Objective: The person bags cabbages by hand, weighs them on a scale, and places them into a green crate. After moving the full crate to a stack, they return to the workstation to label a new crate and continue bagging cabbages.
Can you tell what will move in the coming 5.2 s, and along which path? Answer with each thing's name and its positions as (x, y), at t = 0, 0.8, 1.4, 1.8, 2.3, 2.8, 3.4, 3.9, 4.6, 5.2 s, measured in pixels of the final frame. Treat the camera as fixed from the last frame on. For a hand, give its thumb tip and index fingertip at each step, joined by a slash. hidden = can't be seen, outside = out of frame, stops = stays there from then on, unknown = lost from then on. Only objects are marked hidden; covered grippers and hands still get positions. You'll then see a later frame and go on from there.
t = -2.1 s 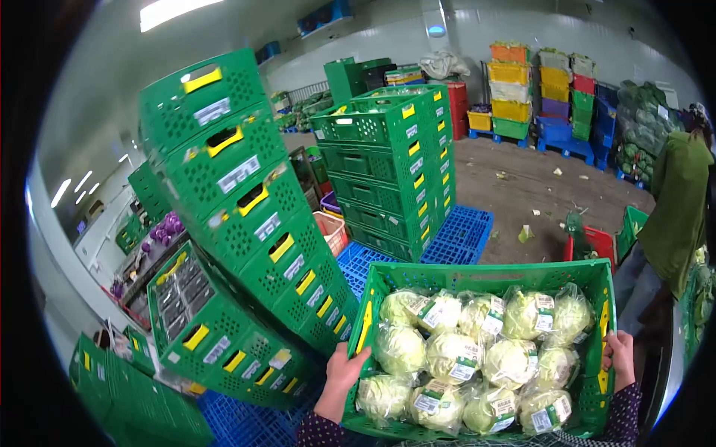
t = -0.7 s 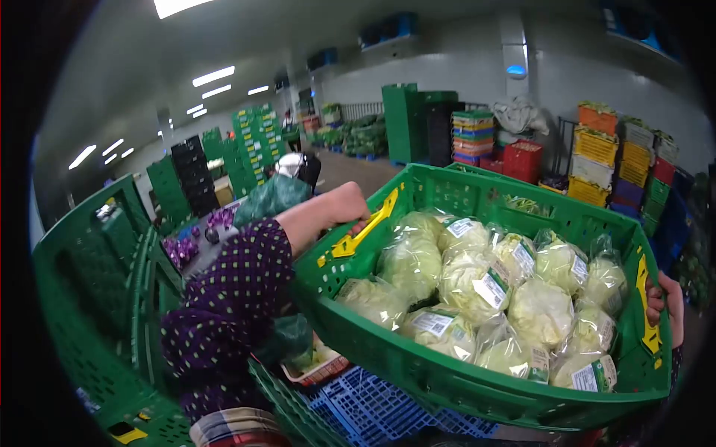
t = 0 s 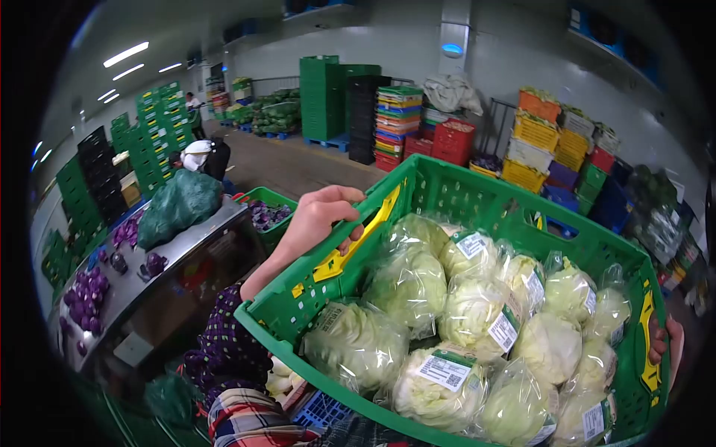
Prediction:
green crate full of bagged cabbages: (470, 313) (440, 290) (424, 271) (563, 305) hidden hidden hidden hidden hidden hidden
left hand: (351, 211)/(362, 202) (321, 165)/(331, 158) (238, 218)/(247, 216) (354, 376)/(354, 373) (480, 429)/(476, 427) outside unknown
right hand: (671, 315)/(662, 319) (648, 275)/(635, 279) (626, 268)/(616, 273) (592, 382)/(596, 363) outside outside outside unknown

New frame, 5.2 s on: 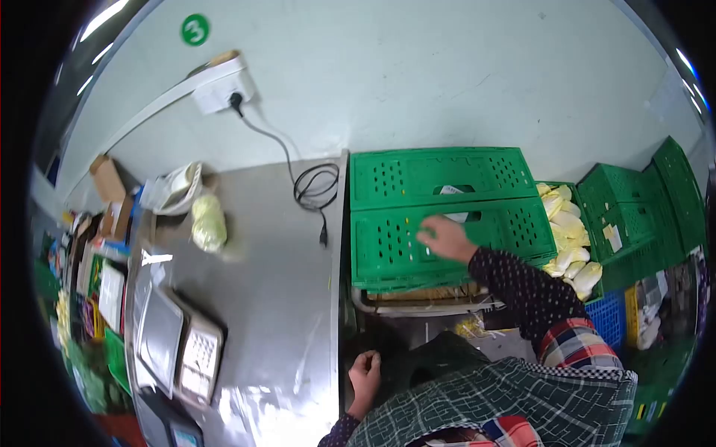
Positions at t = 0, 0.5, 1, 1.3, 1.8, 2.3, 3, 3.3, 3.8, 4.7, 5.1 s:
green folding crate with yellow latches: (447, 212) (444, 213) (445, 196) (452, 210) (458, 199) (438, 202) (474, 198) (469, 206) (459, 210) (450, 188) (423, 193)
white paper label: hidden hidden hidden hidden hidden hidden (346, 238) (346, 239) (449, 179) (449, 199) (449, 199)
left hand: (376, 356)/(374, 354) (409, 262)/(403, 254) (467, 231)/(446, 221) (449, 258)/(445, 243) (392, 222)/(382, 226) (325, 212)/(326, 227) (332, 232)/(340, 229) (337, 229)/(339, 231) (437, 154)/(439, 143) (363, 190)/(363, 177) (327, 188)/(320, 185)
right hand: (419, 236)/(425, 227) (428, 155)/(441, 149) (476, 182)/(473, 170) (492, 235)/(489, 225) (544, 187)/(557, 189) (568, 165)/(570, 166) (561, 171)/(579, 170) (564, 172)/(582, 163) (550, 163)/(570, 164) (563, 164)/(562, 169) (570, 157)/(570, 167)

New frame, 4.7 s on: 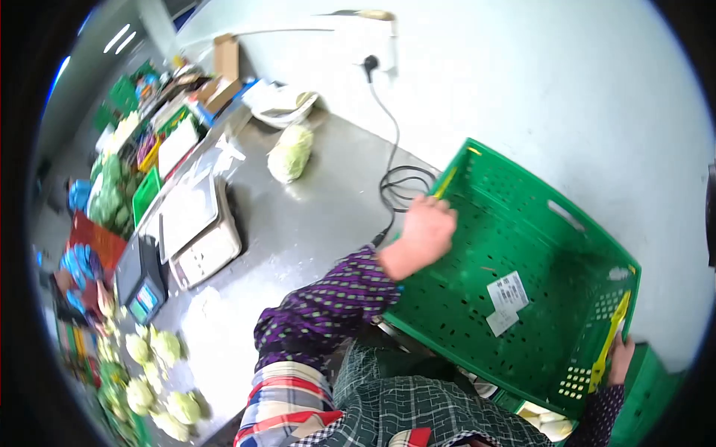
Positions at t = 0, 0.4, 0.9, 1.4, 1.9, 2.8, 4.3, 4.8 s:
green folding crate with yellow latches: (515, 282) (479, 271) (370, 226) (367, 222) (310, 194) (277, 210) (276, 251) (276, 251)
bagged pair of small cabbages: (291, 153) (291, 153) (290, 151) (282, 162) (225, 145) (323, 150) (291, 160) (291, 160)
pale green cabbage: (170, 425) (170, 425) (170, 425) (170, 425) (170, 425) (170, 425) (159, 432) (238, 355)
left hand: (435, 232)/(443, 220) (399, 212)/(396, 202) (281, 149)/(266, 142) (265, 153)/(275, 157) (192, 154)/(211, 144) (242, 214)/(237, 217) (164, 444)/(164, 434) (220, 379)/(209, 365)
right hand: (620, 333)/(616, 337) (630, 331)/(623, 339) (564, 268)/(561, 283) (560, 270)/(557, 286) (486, 232)/(495, 223) (311, 148)/(326, 131) (194, 412)/(199, 409) (227, 341)/(218, 342)

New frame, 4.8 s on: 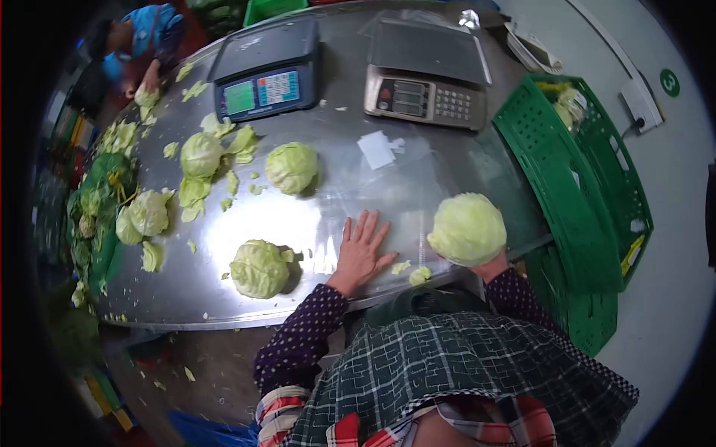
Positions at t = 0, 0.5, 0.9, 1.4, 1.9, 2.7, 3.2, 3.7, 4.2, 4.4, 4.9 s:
pale green cabbage: (468, 229) (495, 254) (467, 238) (457, 221) (428, 204) (433, 230) (433, 299) (427, 293) (375, 274) (375, 274) (369, 281)
clear plastic bag: (397, 207) (384, 208) (395, 199) (404, 201) (389, 200) (411, 198) (412, 296) (421, 297) (360, 287) (360, 293) (353, 293)
left hand: (390, 247)/(382, 221) (404, 215)/(406, 209) (412, 220)/(425, 211) (446, 248)/(472, 210) (417, 270)/(420, 257) (383, 204)/(368, 218) (415, 364)/(420, 363) (410, 360)/(408, 366) (351, 337)/(309, 298) (328, 332)/(282, 301) (329, 319)/(329, 311)
right hand: (498, 211)/(464, 204) (509, 231)/(479, 227) (482, 205)/(462, 208) (472, 235)/(471, 212) (437, 182)/(439, 181) (507, 139)/(513, 138) (457, 363)/(453, 348) (550, 391)/(548, 381) (466, 278)/(465, 273) (464, 318)/(461, 315) (375, 290)/(369, 283)

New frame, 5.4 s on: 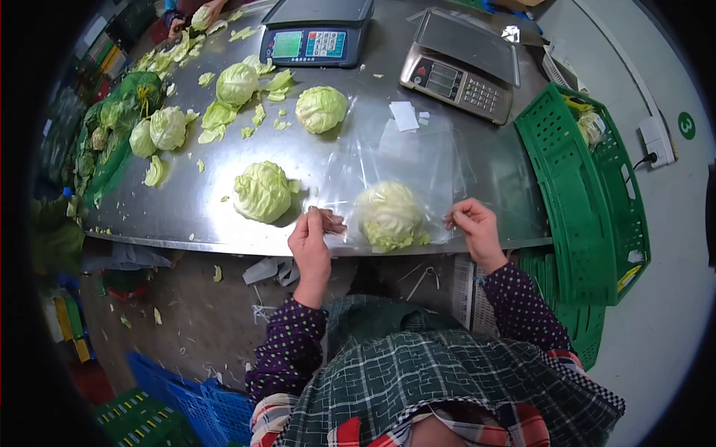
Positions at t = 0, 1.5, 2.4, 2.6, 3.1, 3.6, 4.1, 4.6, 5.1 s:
pale green cabbage: (390, 217) (380, 223) (607, 115) (584, 117) (570, 83) hidden hidden hidden hidden
smooth pale green cabbage: hidden (234, 132) (234, 132) (234, 132) (232, 130) (439, 119) (481, 223) (478, 186) (484, 174)
clear plastic bag: (389, 215) (381, 222) (608, 114) (584, 116) (570, 83) hidden hidden hidden hidden
clear plastic bag: hidden hidden (394, 170) (394, 170) (394, 170) (394, 170) (411, 163) (440, 146) (453, 151)
left hand: (318, 211)/(327, 207) (340, 220)/(336, 223) (556, 161)/(553, 142) (436, 121)/(410, 102) (229, 131)/(218, 137) (370, 152)/(366, 123) (411, 180)/(415, 175) (422, 176)/(437, 167) (451, 202)/(478, 164)
right hand: (454, 215)/(451, 211) (418, 223)/(417, 233) (620, 129)/(607, 128) (586, 132)/(576, 132) (480, 112)/(477, 100) (477, 107)/(436, 109) (507, 218)/(480, 206) (488, 175)/(465, 168) (489, 188)/(482, 191)

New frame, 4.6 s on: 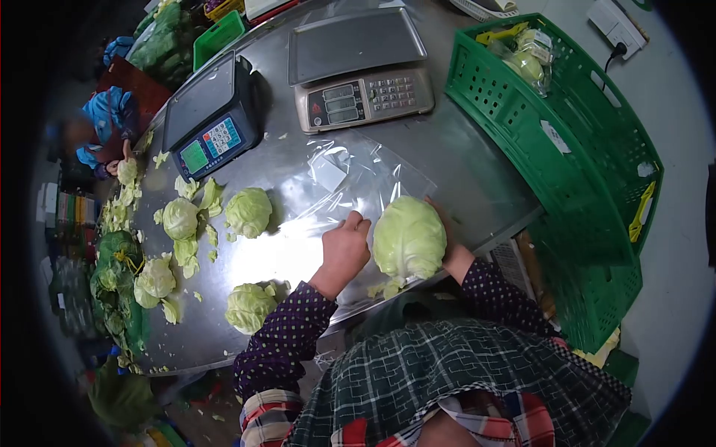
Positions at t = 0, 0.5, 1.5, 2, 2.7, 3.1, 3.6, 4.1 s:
smooth pale green cabbage: (409, 238) (405, 231) (265, 372) (309, 431) (371, 360) (354, 354) (351, 310) (354, 288)
clear plastic bag: (364, 196) (372, 204) (316, 302) (342, 341) (388, 334) (380, 343) (365, 294) (363, 288)
left hand: (358, 241)/(368, 223) (390, 265)/(399, 214) (274, 329)/(262, 336) (283, 351)/(271, 363) (373, 382)/(368, 388) (358, 389)/(337, 387) (306, 310)/(318, 305) (304, 298)/(317, 306)
right hand: (428, 197)/(400, 205) (428, 224)/(432, 214) (396, 188)/(402, 187) (416, 261)/(418, 255) (392, 391)/(396, 379) (556, 294)/(557, 286) (414, 254)/(411, 249) (386, 238)/(394, 245)

